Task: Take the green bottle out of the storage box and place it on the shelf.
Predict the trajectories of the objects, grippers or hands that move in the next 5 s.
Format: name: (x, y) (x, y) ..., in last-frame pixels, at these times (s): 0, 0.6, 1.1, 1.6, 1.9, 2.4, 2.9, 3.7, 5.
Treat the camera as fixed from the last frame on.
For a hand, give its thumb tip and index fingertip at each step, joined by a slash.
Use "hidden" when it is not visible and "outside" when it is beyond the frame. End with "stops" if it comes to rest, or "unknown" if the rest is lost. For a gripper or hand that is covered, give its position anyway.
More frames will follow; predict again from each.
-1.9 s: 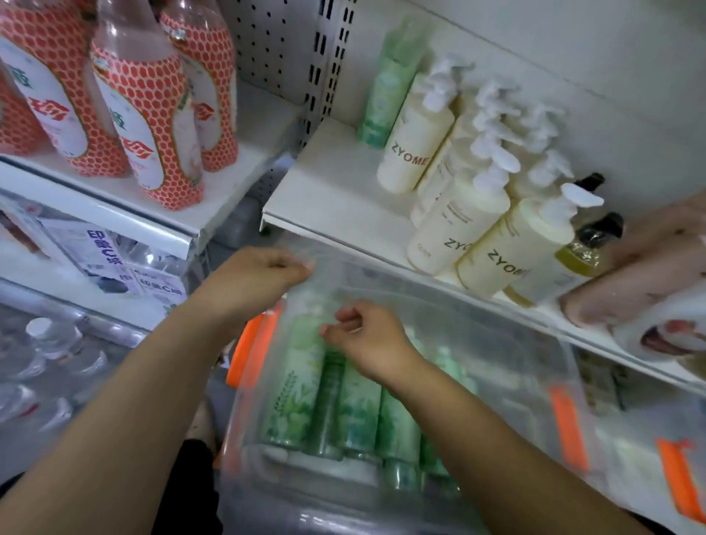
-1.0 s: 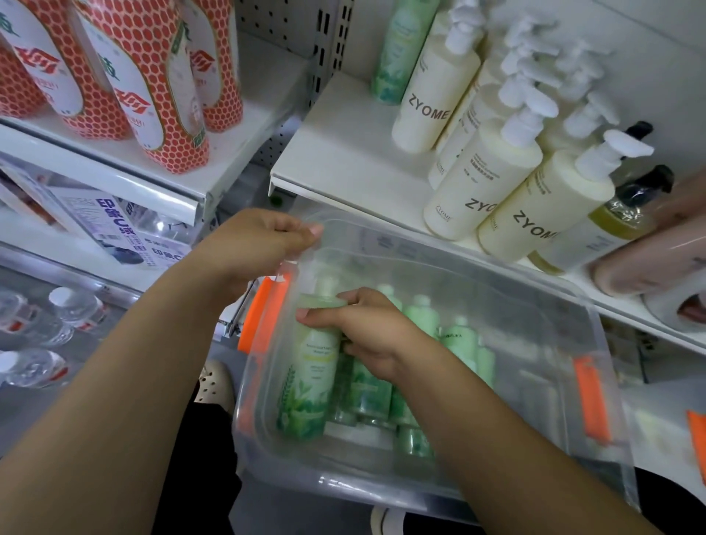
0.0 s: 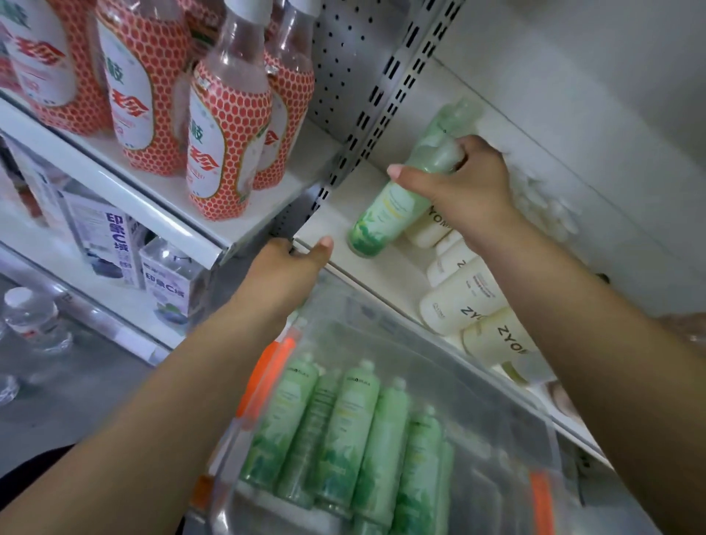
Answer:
green bottle: (403, 196) (387, 201) (383, 149) (392, 137) (392, 137) (393, 135) (401, 130) stops
green bottle: (346, 436) (346, 436) (346, 436) (346, 436) (346, 436) (346, 436) (346, 436) (345, 433) (478, 254)
clear plastic storage box with orange latches: (392, 441) (386, 416) (383, 392) (385, 386) (387, 387) (388, 398) (397, 447) (403, 459) (388, 439)
left hand: (332, 232)/(309, 251) (329, 214)/(315, 244) (326, 221)/(294, 246) (313, 236)/(293, 236) (311, 237)/(294, 236) (326, 238)/(307, 248) (341, 279)/(321, 292) (348, 294)/(328, 312) (340, 255)/(334, 293)
right hand: (391, 161)/(430, 150) (402, 204)/(390, 158) (391, 141)/(403, 83) (405, 134)/(413, 82) (405, 132)/(414, 84) (402, 135)/(410, 78) (380, 338)/(386, 326) (328, 395)/(381, 367) (447, 245)/(499, 222)

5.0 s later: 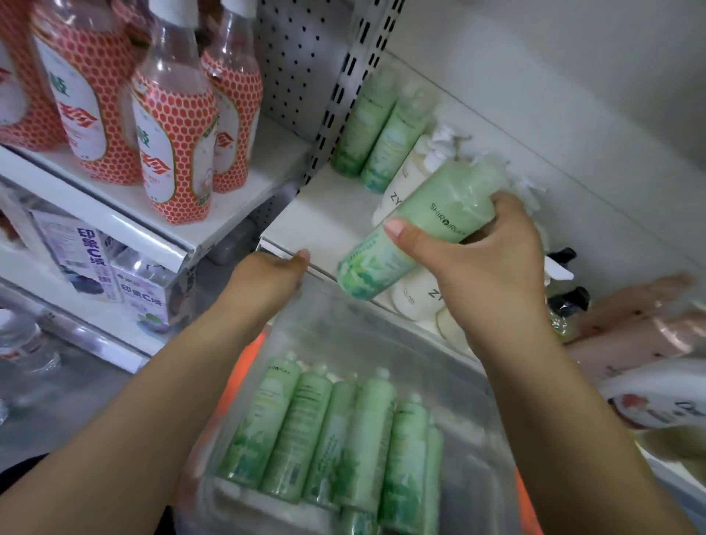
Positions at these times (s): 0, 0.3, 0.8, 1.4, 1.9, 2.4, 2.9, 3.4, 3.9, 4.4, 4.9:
green bottle: (419, 229) (395, 193) (377, 213) (372, 166) (381, 159) (384, 158) (384, 181) stops
green bottle: (366, 441) (366, 441) (366, 441) (366, 441) (366, 441) (366, 441) (366, 441) (366, 441) (369, 435) (358, 441) (379, 366)
clear plastic storage box with orange latches: (364, 425) (368, 409) (368, 399) (365, 378) (367, 376) (373, 382) (368, 401) (392, 447) (389, 450) (394, 446) (378, 450)
left hand: (306, 248)/(302, 287) (308, 247)/(311, 267) (305, 229)/(294, 266) (308, 237)/(305, 255) (305, 236)/(298, 258) (311, 235)/(305, 261) (325, 276)/(299, 279) (324, 301)/(303, 312) (322, 311)/(308, 312) (342, 327)/(313, 320) (301, 272)/(291, 297)
right hand: (390, 224)/(443, 200) (360, 185)/(417, 166) (372, 191)/(412, 127) (377, 156)/(380, 108) (389, 152)/(392, 106) (385, 153)/(400, 89) (395, 244)/(408, 212) (368, 406)/(396, 402) (349, 419)/(385, 406) (364, 425)/(354, 399) (389, 329)/(381, 314)

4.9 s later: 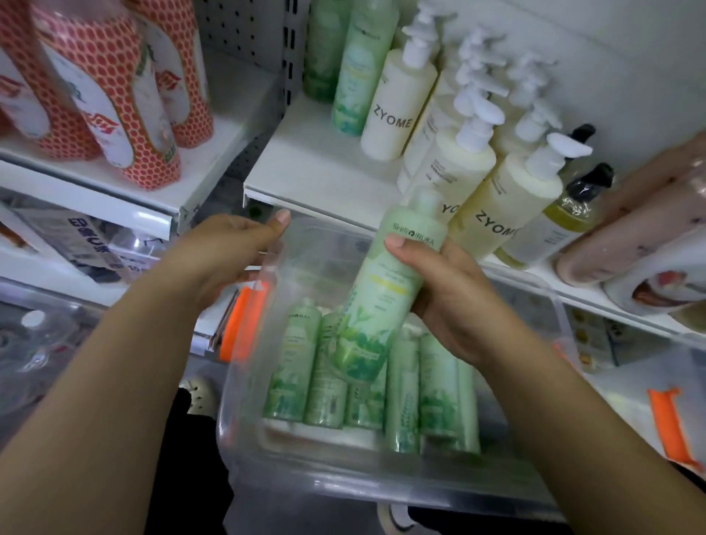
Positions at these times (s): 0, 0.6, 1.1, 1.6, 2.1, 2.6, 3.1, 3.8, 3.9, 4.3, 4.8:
green bottle: (386, 289) (354, 108) (342, 126) (331, 117) (312, 67) (311, 60) (319, 56) stops
green bottle: (439, 386) (439, 386) (439, 386) (439, 386) (439, 386) (439, 386) (439, 386) (439, 386) (439, 386) (475, 408) (459, 392)
clear plastic storage box with orange latches: (403, 370) (393, 350) (392, 345) (390, 318) (384, 306) (386, 304) (393, 317) (416, 359) (421, 360) (421, 371) (430, 367)
left hand: (289, 212)/(288, 242) (295, 191)/(296, 196) (287, 175)/(282, 199) (272, 146)/(223, 179) (267, 146)/(244, 172) (267, 154)/(251, 177) (265, 158)/(251, 178) (286, 309)/(231, 294) (285, 336)/(221, 321) (295, 357)/(236, 354) (289, 344)/(243, 349)
right hand: (388, 248)/(379, 237) (329, 99)/(357, 65) (326, 96)/(377, 27) (329, 110)/(315, 36) (314, 52)/outside (324, 31)/outside (311, 25)/outside (422, 323)/(426, 326) (448, 348)/(456, 352) (441, 379)/(460, 378) (420, 376)/(441, 375)

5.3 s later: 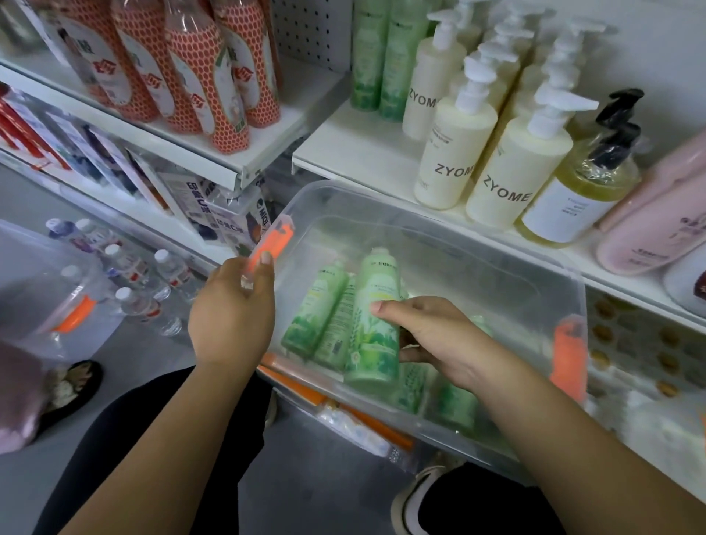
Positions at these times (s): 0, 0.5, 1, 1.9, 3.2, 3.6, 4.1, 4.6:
green bottle: (375, 320) (362, 175) (383, 101) (399, 69) (370, 95) stops
green bottle: (458, 397) (458, 397) (458, 397) (458, 397) (458, 397) (458, 397) (449, 372) (444, 351)
clear plastic storage box with orange latches: (414, 325) (375, 319) (351, 299) (343, 279) (380, 306) (398, 311) stops
left hand: (260, 254)/(253, 264) (242, 192)/(262, 231) (283, 189)/(292, 217) (298, 182)/(284, 219) (299, 222)/(278, 222) (314, 241)/(269, 247) (315, 236)/(278, 248) (312, 235)/(275, 239)
right hand: (370, 307)/(380, 317) (319, 197)/(349, 155) (342, 118)/(377, 85) (366, 110)/(394, 106) (402, 304)/(409, 292) (418, 315)/(460, 326) (414, 345)/(431, 356) (407, 330)/(417, 332)

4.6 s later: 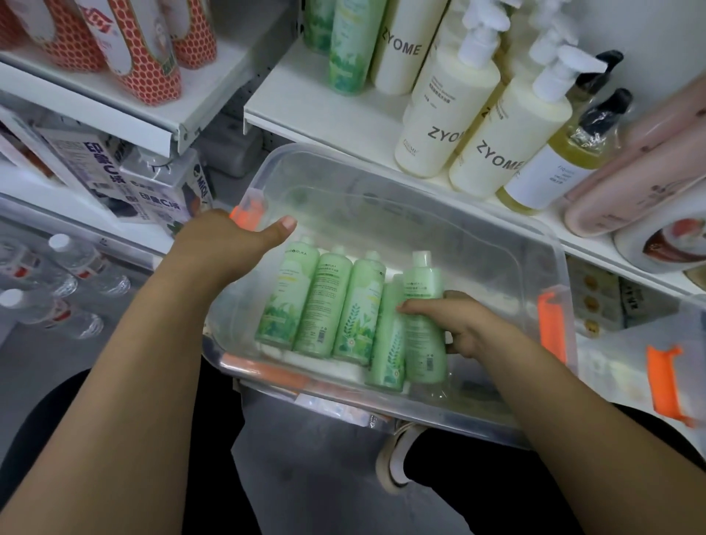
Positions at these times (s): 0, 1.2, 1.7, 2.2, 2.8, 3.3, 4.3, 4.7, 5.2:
green bottle: (424, 320) (327, 60) (302, 20) (298, 18) (308, 0) stops
green bottle: (389, 336) (389, 336) (389, 336) (389, 336) (389, 336) (389, 336) (392, 328) (392, 332) (399, 303)
clear plastic storage box with orange latches: (392, 296) (377, 302) (364, 290) (357, 282) (350, 274) (352, 278) (399, 293) stops
left hand: (292, 214)/(236, 218) (282, 206)/(241, 218) (252, 168)/(240, 210) (257, 164)/(253, 197) (254, 146)/(255, 181) (250, 145)/(247, 181) (300, 219)/(235, 201) (305, 218)/(234, 200) (302, 202)/(249, 204)
right hand: (396, 308)/(402, 307) outside/(298, 3) (268, 7)/outside (291, 12)/outside outside (309, 13)/outside (379, 323)/(391, 336) (379, 335)/(390, 339) (380, 320)/(381, 301)

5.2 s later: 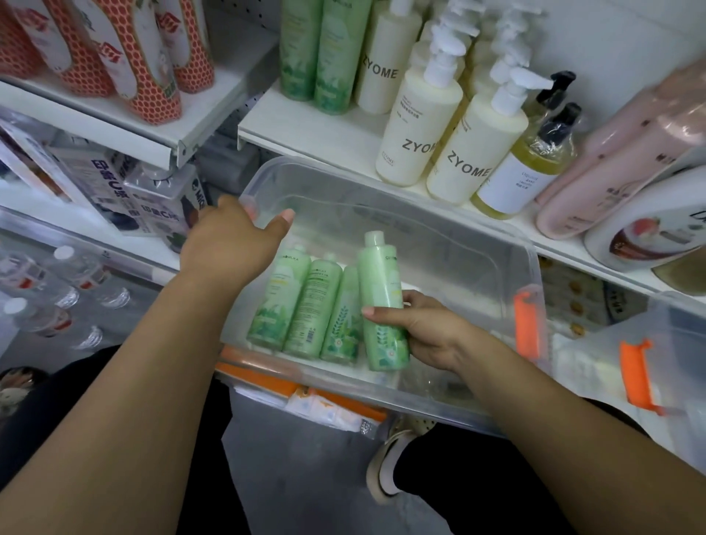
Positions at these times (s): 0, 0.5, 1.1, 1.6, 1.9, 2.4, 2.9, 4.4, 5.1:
green bottle: (383, 303) (373, 271) (339, 33) (332, 70) (332, 71) (323, 52) (327, 54) (330, 71) (330, 71)
clear plastic storage box with orange latches: (384, 296) (375, 299) (367, 303) (358, 300) (353, 299) (349, 295) (355, 297) (386, 300) (385, 301)
left hand: (289, 207)/(241, 212) (262, 196)/(227, 204) (240, 197)/(236, 225) (253, 188)/(241, 213) (246, 194)/(227, 238) (249, 192)/(232, 231) (241, 189)/(236, 232) (236, 207)/(217, 226) (237, 208)/(218, 225)
right hand: (363, 318)/(366, 303) (352, 237)/(355, 237) (299, 9)/(351, 11) (297, 113)/(343, 98) (310, 135)/(338, 122) (304, 117)/(326, 111) (306, 116)/(329, 110) (340, 318)/(343, 317) (333, 321)/(335, 328)

